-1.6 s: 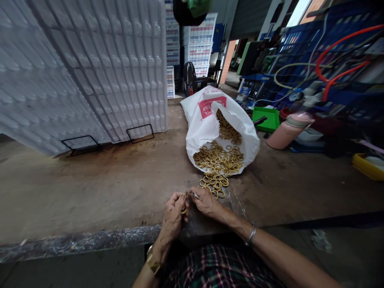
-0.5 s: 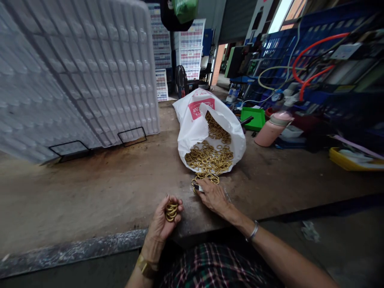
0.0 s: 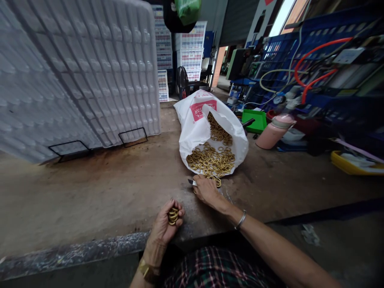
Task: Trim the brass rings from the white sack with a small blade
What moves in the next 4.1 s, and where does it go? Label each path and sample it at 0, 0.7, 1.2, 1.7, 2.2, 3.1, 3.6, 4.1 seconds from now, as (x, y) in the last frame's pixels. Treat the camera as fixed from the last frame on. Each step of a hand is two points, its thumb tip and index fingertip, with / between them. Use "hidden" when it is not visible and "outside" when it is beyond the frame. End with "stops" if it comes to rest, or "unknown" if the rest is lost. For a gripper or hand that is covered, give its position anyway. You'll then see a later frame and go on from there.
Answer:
small blade with white-wrapped handle: (193, 182) (191, 186) (187, 188) (184, 190) stops
brass ring: (191, 188) (185, 194) (184, 194) (182, 195) (178, 195) (177, 198) stops
left hand: (176, 200)/(176, 206) (171, 199)/(170, 201) (173, 200)/(170, 201) (175, 195)/(174, 196) (178, 194)/(178, 199) (178, 198)/(180, 203) (178, 199)/(179, 204) (175, 199)/(175, 203)
right hand: (195, 185)/(194, 182) (194, 189)/(186, 184) (185, 193)/(187, 189) (186, 193)/(182, 191) (179, 192)/(178, 195) (178, 194)/(179, 198) (178, 193)/(179, 198) (183, 194)/(181, 197)

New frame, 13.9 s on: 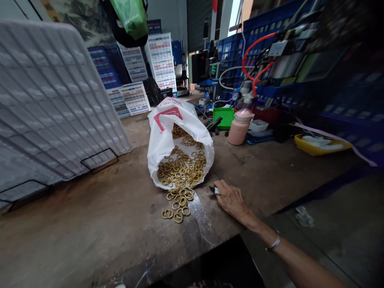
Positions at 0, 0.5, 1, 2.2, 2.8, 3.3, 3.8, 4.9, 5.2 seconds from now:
small blade with white-wrapped handle: (215, 190) (213, 192) (214, 193) (216, 191) (215, 190) (220, 185) hidden (212, 179) (211, 204)
heap of brass rings: (181, 170) (181, 170) (178, 168) (183, 187) (184, 195) (180, 198) stops
right hand: (220, 193)/(215, 188) (220, 194)/(213, 187) (223, 195)/(213, 184) (219, 191)/(214, 188) (218, 191)/(214, 188) (216, 185)/(214, 179) (201, 171)/(205, 166) (206, 179)/(206, 174) (207, 203)/(207, 196)

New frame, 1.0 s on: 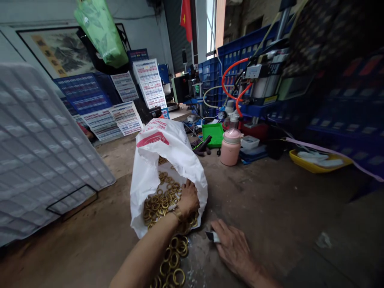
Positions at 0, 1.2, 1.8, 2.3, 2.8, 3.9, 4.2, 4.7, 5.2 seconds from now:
small blade with white-wrapped handle: (214, 237) (215, 235) (214, 234) (219, 228) hidden (208, 218) (211, 260) (205, 262) (189, 278)
white sack with red label: (166, 170) (166, 170) (166, 170) (166, 170) (162, 169) (158, 177) stops
heap of brass rings: (168, 204) (175, 231) (176, 244) (170, 257) (170, 257) (170, 257) (170, 257) (171, 250) (155, 250)
left hand: (197, 199)/(197, 189) (170, 201)/(167, 197) (173, 222)/(173, 217) (142, 253)/(137, 239) (145, 221)/(135, 213) unknown
right hand: (224, 240)/(211, 224) (219, 235)/(212, 231) (217, 236)/(212, 230) (213, 229)/(210, 219) (194, 208)/(199, 198) (200, 220)/(201, 211) (205, 260)/(204, 246) (204, 269)/(203, 254) (188, 282)/(179, 274)

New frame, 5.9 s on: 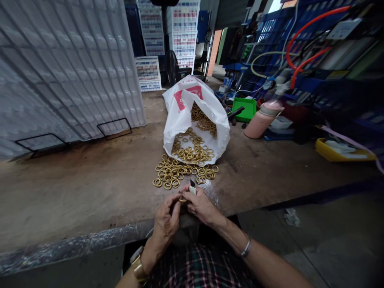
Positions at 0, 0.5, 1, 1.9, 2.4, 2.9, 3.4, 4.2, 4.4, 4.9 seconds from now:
small blade with white-wrapped handle: (193, 187) (187, 192) (185, 195) (181, 202) (181, 203) (183, 182) (180, 182) (176, 192) (177, 190) (175, 197)
brass ring: (182, 199) (177, 201) (177, 200) (175, 200) (175, 202) (167, 208) (164, 213) hidden hidden hidden
brass ring: hidden hidden hidden hidden hidden hidden (178, 185) (168, 195) stops
left hand: (179, 203)/(182, 196) (181, 200)/(180, 204) (177, 200)/(178, 207) (177, 201)/(176, 208) (176, 202)/(176, 210) (169, 206)/(173, 212) (163, 199)/(163, 203) (168, 197)/(170, 203) stops

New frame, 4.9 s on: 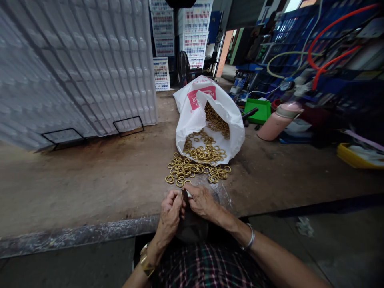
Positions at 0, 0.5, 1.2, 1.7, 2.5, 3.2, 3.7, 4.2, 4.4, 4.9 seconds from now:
small blade with white-wrapped handle: (188, 194) (189, 188) (182, 183) (189, 184) (190, 190) (184, 199) (194, 184) (191, 182) (192, 187) (188, 189)
brass ring: (183, 193) (189, 202) (171, 209) hidden hidden hidden hidden (170, 212) (172, 212) hidden
brass ring: (188, 183) (188, 183) (180, 187) (180, 195) (182, 196) (179, 197) (182, 202) (171, 207) (173, 207) hidden
brass ring: hidden hidden hidden hidden (189, 183) (189, 183) (189, 183) (188, 184) (186, 189) (179, 194)
left hand: (183, 192)/(183, 201) (187, 202)/(187, 210) (171, 197)/(172, 203) (180, 195)/(179, 188) (182, 195)/(183, 206) (178, 195)/(179, 204) (179, 201)/(181, 209) (172, 195)/(173, 198) (176, 193)/(175, 195) (179, 193)/(179, 200)
right hand: (191, 197)/(184, 196) (194, 193)/(188, 191) (185, 186)/(181, 182) (183, 191)/(183, 194) (183, 193)/(184, 197) (189, 201)/(183, 201) (198, 189)/(192, 184) (193, 185)/(190, 181) (190, 188)/(187, 186) (181, 189)/(183, 194)

